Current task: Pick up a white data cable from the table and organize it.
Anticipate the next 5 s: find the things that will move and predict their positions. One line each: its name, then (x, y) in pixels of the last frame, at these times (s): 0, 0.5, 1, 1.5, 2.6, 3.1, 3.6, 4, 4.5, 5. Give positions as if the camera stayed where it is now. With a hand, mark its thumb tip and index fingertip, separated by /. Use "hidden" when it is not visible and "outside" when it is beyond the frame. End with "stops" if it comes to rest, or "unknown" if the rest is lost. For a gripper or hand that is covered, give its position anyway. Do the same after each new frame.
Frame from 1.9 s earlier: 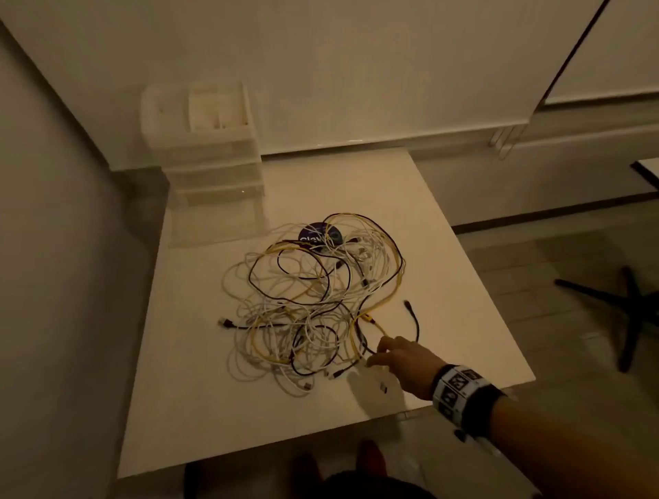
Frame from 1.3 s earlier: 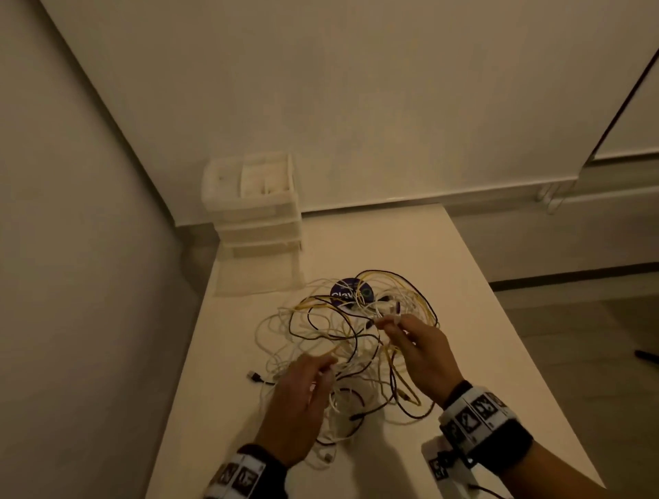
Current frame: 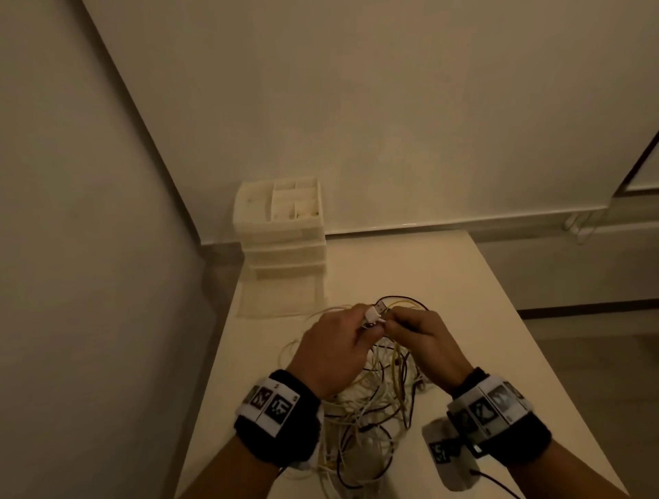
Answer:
white USB cable: (374, 316) (362, 265) (334, 234) (339, 241) hidden hidden (127, 369) (158, 348) (356, 261) (372, 240)
black USB cable: hidden hidden hidden hidden hidden hidden hidden (280, 391) (385, 267) (400, 320)
left hand: (387, 324)/(377, 326) (354, 256)/(351, 258) (359, 273)/(366, 234) (341, 243)/(344, 241) unknown
right hand: (384, 320)/(377, 335) (391, 309)/(377, 317) (382, 298)/(372, 314) (393, 308)/(376, 313) unknown

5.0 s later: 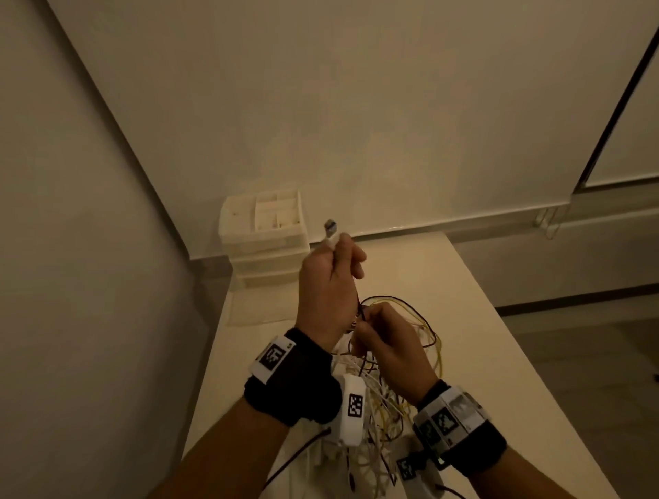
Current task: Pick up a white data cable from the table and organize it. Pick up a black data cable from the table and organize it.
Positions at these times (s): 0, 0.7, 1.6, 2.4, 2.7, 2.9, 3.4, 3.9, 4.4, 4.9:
white USB cable: (332, 237) (360, 264) (354, 274) (280, 243) (265, 259) (255, 272) (225, 307) (186, 353) (147, 358) (146, 356)
black USB cable: (359, 303) (379, 271) (324, 271) (348, 257) (331, 289) (318, 313) (276, 388) (216, 497) (219, 472) (175, 485)
left hand: (341, 231)/(363, 258) (369, 265)/(368, 276) (358, 279)/(353, 292) (288, 236)/(300, 241) unknown
right hand: (360, 323)/(364, 329) (386, 271)/(379, 286) (372, 281)/(363, 300) (375, 320)/(366, 329) unknown

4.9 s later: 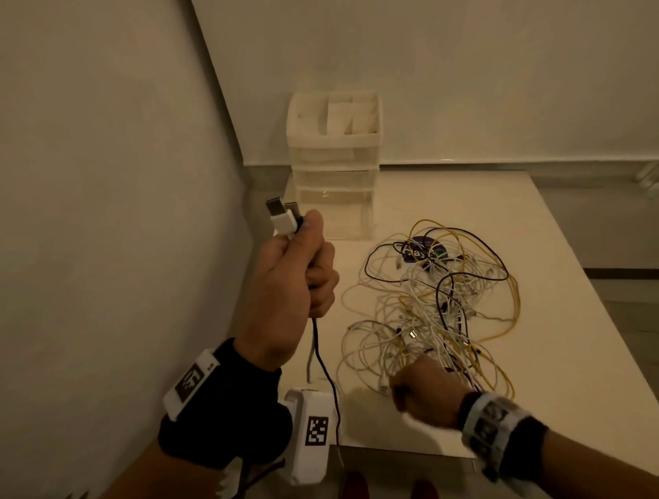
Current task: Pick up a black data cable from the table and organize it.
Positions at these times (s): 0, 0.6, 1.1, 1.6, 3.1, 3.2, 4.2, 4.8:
white USB cable: (284, 222) (295, 224) (345, 201) (471, 165) (520, 177) (520, 138) (496, 159) (408, 67)
black USB cable: (320, 360) (328, 341) (371, 315) (480, 266) (508, 188) (510, 155) (494, 154) (415, 57)
white cable with green-tipped plug: hidden (391, 357) (428, 264) (494, 159) (524, 191) (523, 156) (500, 174) (452, 117)
left hand: (317, 214)/(302, 272) (323, 218)/(312, 266) (369, 192)/(357, 240) (510, 163)/(517, 186) (512, 190)/(526, 199) (522, 157)/(539, 164) (478, 172)/(491, 174) (409, 86)/(418, 39)
right hand: (408, 392)/(399, 408) (393, 381)/(371, 367) (426, 269)/(425, 269) (512, 173)/(493, 203) (536, 189)/(537, 196) (538, 185)/(525, 189) (535, 175)/(518, 179) (478, 232)/(467, 243)

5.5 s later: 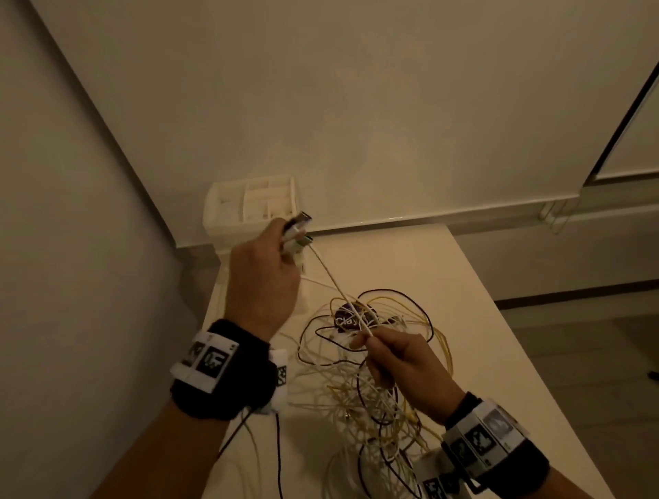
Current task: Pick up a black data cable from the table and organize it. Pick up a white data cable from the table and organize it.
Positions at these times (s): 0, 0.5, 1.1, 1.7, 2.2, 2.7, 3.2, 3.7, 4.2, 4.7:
white USB cable: (292, 229) (224, 267) (236, 365) (194, 325) (207, 385) (231, 346) (284, 320) (317, 283) (313, 250) (232, 177)
black USB cable: (290, 223) (241, 263) (257, 359) (223, 314) (235, 378) (260, 342) (308, 320) (331, 280) (323, 246) (242, 170)
white cable with green-tipped plug: (324, 268) (247, 276) (248, 364) (207, 321) (220, 379) (246, 341) (295, 317) (338, 286) (332, 249) (236, 175)
black cable with small plug: hidden outside outside outside outside (371, 494) (367, 395) (369, 303) (359, 302) (332, 267)
left hand: (288, 244)/(301, 224) (264, 290)/(262, 293) (267, 375)/(242, 435) (169, 399)/(171, 445) (223, 422)/(243, 413) (240, 345)/(254, 387) (297, 318)/(302, 358) (351, 285)/(357, 302) (340, 249)/(353, 266) (253, 168)/(274, 192)

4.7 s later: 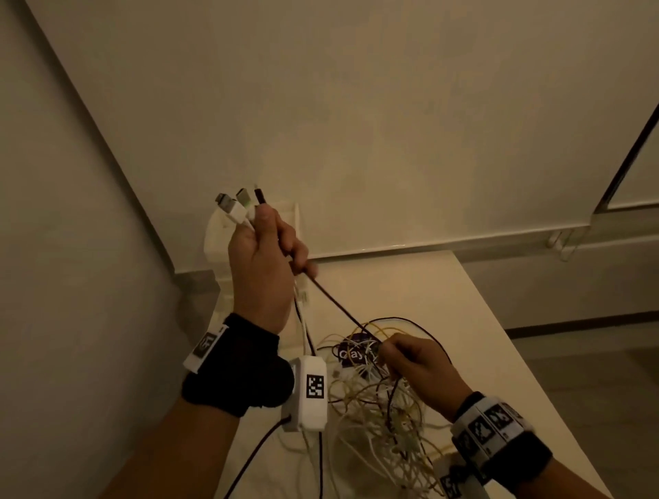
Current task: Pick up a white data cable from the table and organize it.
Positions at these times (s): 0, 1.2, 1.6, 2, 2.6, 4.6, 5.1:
white USB cable: (237, 212) (266, 232) (357, 271) (206, 209) (352, 313) hidden (212, 419)
black USB cable: (247, 205) (261, 217) (353, 263) (198, 199) (351, 305) hidden (225, 427)
white cable with green-tipped plug: (241, 210) (278, 228) (365, 286) (219, 220) (359, 336) hidden (200, 440)
black cable with small plug: (340, 306) (334, 302) (373, 309) (310, 269) (264, 306) hidden outside
left hand: (259, 202)/(280, 228) (299, 239)/(297, 231) (344, 281)/(361, 280) (236, 208)/(257, 226) (334, 327)/(365, 294) unknown
right hand: (381, 345)/(381, 369) (380, 329)/(385, 360) (382, 298)/(367, 311) (375, 331)/(377, 358) (364, 313)/(392, 336) unknown

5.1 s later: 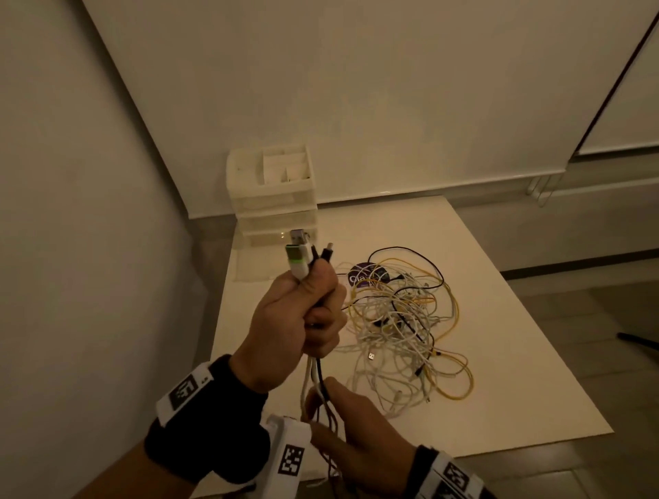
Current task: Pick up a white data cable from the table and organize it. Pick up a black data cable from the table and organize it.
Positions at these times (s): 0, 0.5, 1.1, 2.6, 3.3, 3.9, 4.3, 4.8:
white USB cable: (305, 249) (276, 213) (299, 211) (261, 203) (300, 202) (367, 182) (310, 114) (399, 193)
black USB cable: (314, 254) (289, 216) (309, 212) (270, 207) (307, 205) (375, 175) (309, 101) (408, 194)
white cable with green-tipped plug: (298, 262) (270, 229) (293, 222) (257, 216) (296, 213) (381, 183) (323, 107) (414, 213)
black cable with small plug: (321, 381) (329, 362) (356, 325) (308, 298) (329, 299) (370, 284) (380, 215) (392, 294)
thin white cable: hidden hidden hidden (380, 345) (401, 257) (399, 228) (373, 211) (410, 234)
left hand: (329, 264)/(309, 305) (307, 219)/(295, 264) (326, 213)/(310, 258) (288, 207)/(276, 251) (322, 206)/(312, 246) (403, 185)/(399, 208) (342, 98)/(349, 141) (421, 216)/(423, 217)
right hand: (303, 415)/(306, 410) (345, 446)/(358, 473) (368, 463)/(343, 416) (375, 357)/(380, 357) (401, 260)/(401, 259) (392, 212)/(408, 214) (401, 267)/(393, 276) (406, 233)/(402, 248)

